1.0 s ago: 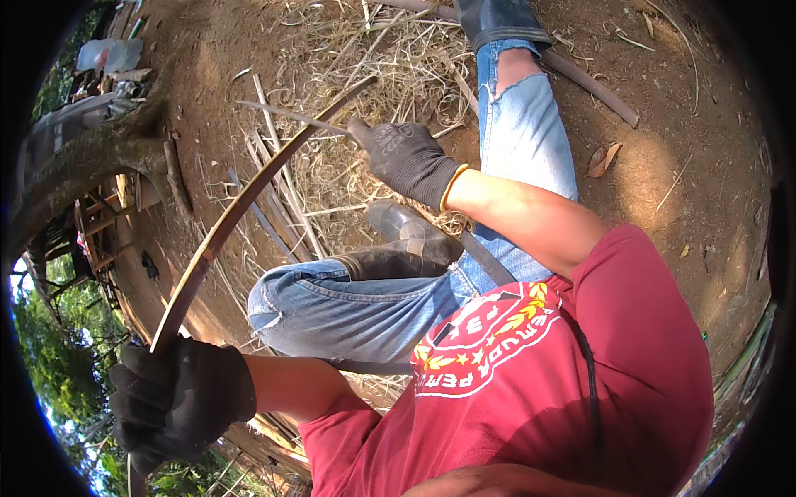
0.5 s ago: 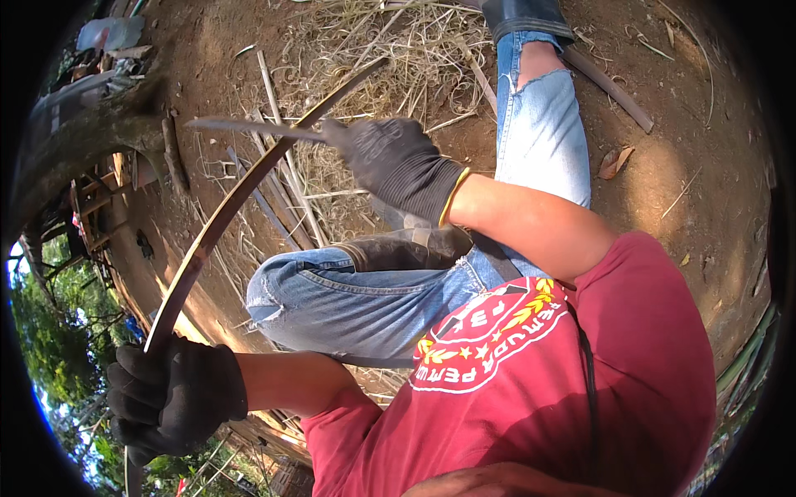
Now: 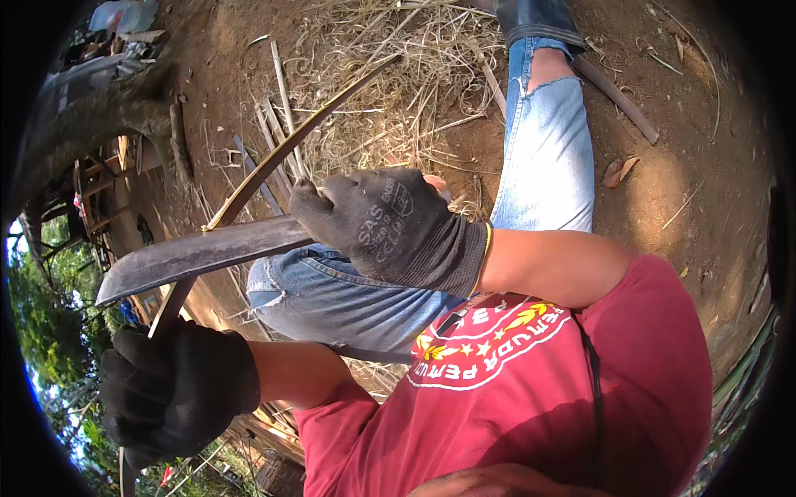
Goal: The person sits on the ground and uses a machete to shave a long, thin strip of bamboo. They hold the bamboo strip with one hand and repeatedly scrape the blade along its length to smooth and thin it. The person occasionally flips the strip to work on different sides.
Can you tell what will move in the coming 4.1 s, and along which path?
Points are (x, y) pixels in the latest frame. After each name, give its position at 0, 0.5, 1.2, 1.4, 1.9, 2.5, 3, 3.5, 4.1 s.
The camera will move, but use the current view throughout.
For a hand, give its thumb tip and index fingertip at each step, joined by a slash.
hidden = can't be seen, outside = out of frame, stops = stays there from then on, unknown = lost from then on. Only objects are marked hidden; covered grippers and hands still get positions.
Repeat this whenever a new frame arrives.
machete with wooden handle: (249, 241) (184, 301) (292, 175) (214, 228) (353, 75) (423, 69) (421, 80) (438, 98) (438, 98)
long thin bamboo strip: (226, 214) (223, 238) (218, 242) (227, 201) (209, 150) (191, 99) (170, 94) (164, 167) (296, 116)
left hand: (117, 440)/(151, 415) (140, 477)/(190, 442) (116, 465)/(165, 433) (122, 464)/(161, 424) (48, 366)/(91, 363) unknown
right hand: (315, 220)/(305, 194) (279, 278)/(248, 233) (359, 168)/(360, 139) (321, 193)/(311, 162) (384, 96)/(385, 84) (435, 88)/(439, 80) (426, 101)/(440, 105) (381, 38)/(377, 52) (325, 62)/(314, 53)

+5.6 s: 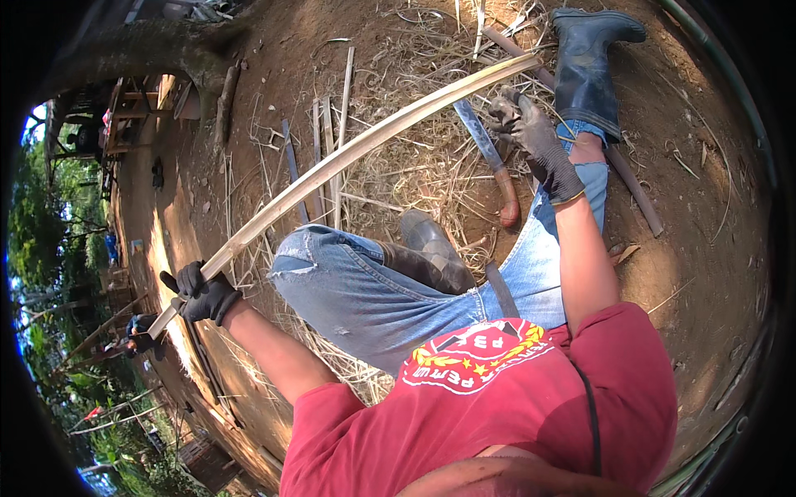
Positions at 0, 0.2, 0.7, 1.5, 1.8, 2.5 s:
machete with wooden handle: (488, 149) (488, 149) (486, 143) (335, 138) (250, 202) (249, 224)
long thin bamboo strip: (321, 174) (330, 166) (258, 179) (227, 177) (242, 213) (269, 210)
left hand: (169, 298)/(160, 272) (168, 305)/(162, 274) (111, 309)/(125, 288) (64, 321)/(107, 291) (103, 382)/(148, 339) (122, 389)/(162, 369)
right hand: (502, 109)/(502, 88) (501, 75)/(485, 84) (491, 165)/(507, 145) (367, 183)/(365, 162) (309, 223)/(304, 187) (333, 228)/(321, 197)

